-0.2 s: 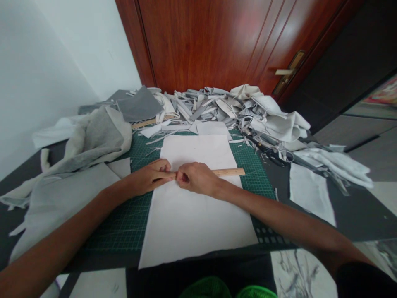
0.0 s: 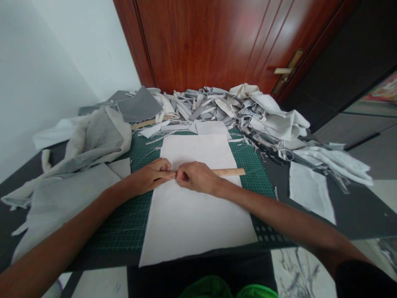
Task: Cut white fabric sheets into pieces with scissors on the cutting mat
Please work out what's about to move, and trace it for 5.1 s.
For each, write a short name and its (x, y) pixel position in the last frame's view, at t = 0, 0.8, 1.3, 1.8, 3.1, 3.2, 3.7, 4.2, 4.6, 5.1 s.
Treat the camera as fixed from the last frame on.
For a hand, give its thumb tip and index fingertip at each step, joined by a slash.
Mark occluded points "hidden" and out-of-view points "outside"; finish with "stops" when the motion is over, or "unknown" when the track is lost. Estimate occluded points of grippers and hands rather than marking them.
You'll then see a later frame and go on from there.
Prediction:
small pink chalk: (177, 177) (179, 175) (198, 176) (242, 175) (159, 176) (160, 176) (168, 176) (190, 175) (189, 169) (256, 153)
left hand: (171, 177)/(177, 179) (171, 175)/(176, 178) (171, 175)/(182, 173) (171, 175)/(182, 171) (159, 174)/(162, 180) (159, 174)/(162, 179) (160, 175)/(166, 177) (158, 174)/(167, 172) (160, 178)/(169, 171) (157, 175)/(158, 174)
right hand: (180, 180)/(180, 182) (182, 178)/(182, 180) (202, 178)/(202, 180) (242, 176)/(245, 178) (161, 180)/(162, 182) (161, 180)/(162, 182) (171, 180)/(172, 182) (191, 181)/(192, 181) (191, 172)/(191, 172) (265, 149)/(265, 142)

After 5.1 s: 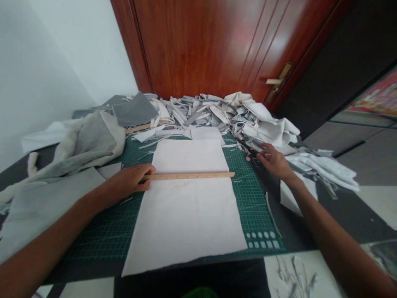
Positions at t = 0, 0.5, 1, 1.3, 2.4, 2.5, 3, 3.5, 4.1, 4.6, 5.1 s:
wooden ruler: (189, 175) (159, 150) (155, 155) stops
large black scissors: (249, 147) (258, 152) (263, 155) (261, 155) (259, 155) (260, 156) (273, 168) (299, 193) (267, 194) (262, 193) (261, 194)
left hand: (149, 180)/(150, 179) (124, 155)/(121, 157) (148, 167)/(150, 174) (243, 261)/(257, 242) (212, 263)/(239, 234) (212, 262)/(235, 228) (212, 259)/(237, 223) (219, 261)/(230, 218) (221, 262)/(232, 223) (220, 265)/(233, 225) (221, 267)/(232, 224)
right hand: (258, 155)/(257, 148) (267, 160)/(267, 157) (267, 159)/(267, 156) (265, 158)/(267, 156) (265, 162)/(271, 162) (269, 165)/(273, 162) unknown

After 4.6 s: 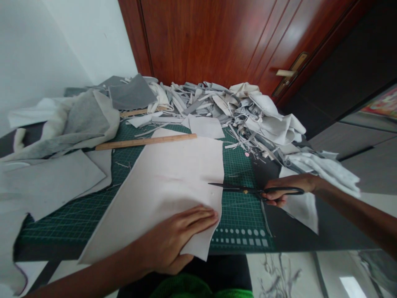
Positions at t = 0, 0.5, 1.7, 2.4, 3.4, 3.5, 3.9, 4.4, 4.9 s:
large black scissors: (256, 191) (255, 193) (255, 193) (254, 194) (254, 194) (251, 194) (244, 193) (243, 192) (241, 194)
left hand: (202, 260)/(221, 220) (203, 262)/(220, 220) (216, 185)/(218, 188) (214, 186)/(216, 193) (225, 235)/(230, 237) (229, 237)/(226, 238) (230, 238)/(227, 238) (230, 238)/(226, 240) (228, 239)/(227, 242)
right hand: (266, 201)/(277, 206) (267, 202)/(279, 207) (266, 203)/(278, 206) (264, 204)/(279, 206) (264, 206)/(279, 209) (260, 206)/(276, 209) (253, 205)/(270, 207) (251, 204)/(269, 202) (251, 207)/(269, 202)

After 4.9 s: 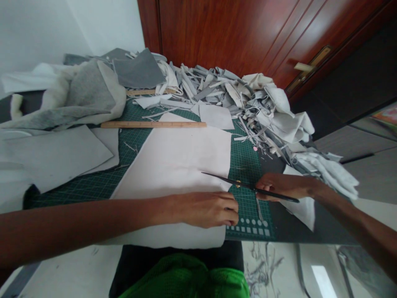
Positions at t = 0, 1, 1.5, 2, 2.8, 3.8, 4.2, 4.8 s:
large black scissors: (247, 185) (247, 182) (247, 181) (246, 176) (245, 176) (245, 180) (244, 181) (237, 180)
left hand: (234, 225)/(232, 228) (236, 225)/(232, 228) (236, 225)/(232, 228) (235, 224)/(231, 228) (235, 225)/(230, 227) (234, 238)/(228, 228) (232, 245)/(228, 234) (238, 252)/(230, 242)

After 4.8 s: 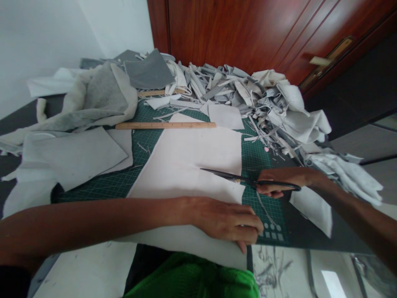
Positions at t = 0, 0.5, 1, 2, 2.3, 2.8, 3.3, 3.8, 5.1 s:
large black scissors: (249, 181) (246, 182) (243, 180) (241, 180) (241, 180) (240, 179) (240, 180) (236, 178) (228, 178)
right hand: (258, 194)/(274, 196) (254, 196)/(273, 195) (251, 195)/(269, 195) (249, 195)/(268, 197) (248, 196)/(268, 198) (248, 196)/(268, 197) (246, 194)/(266, 196) (243, 194)/(262, 196) (234, 193)/(255, 194)

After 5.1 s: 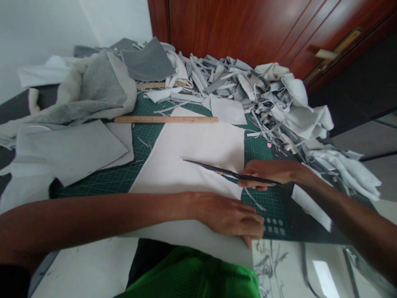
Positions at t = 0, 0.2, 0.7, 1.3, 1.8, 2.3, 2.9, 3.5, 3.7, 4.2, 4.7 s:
large black scissors: (231, 174) (231, 172) (230, 171) (230, 172) (229, 171) (228, 172) (228, 171) (218, 168) (215, 167) stops
right hand: (237, 189)/(258, 190) (237, 186)/(257, 188) (237, 185)/(256, 187) (237, 187)/(255, 186) (237, 187)/(255, 186) (235, 184)/(255, 189) (234, 184)/(254, 187) (223, 180)/(246, 184) (220, 180)/(243, 183) (219, 183)/(243, 184) (220, 179)/(242, 180)

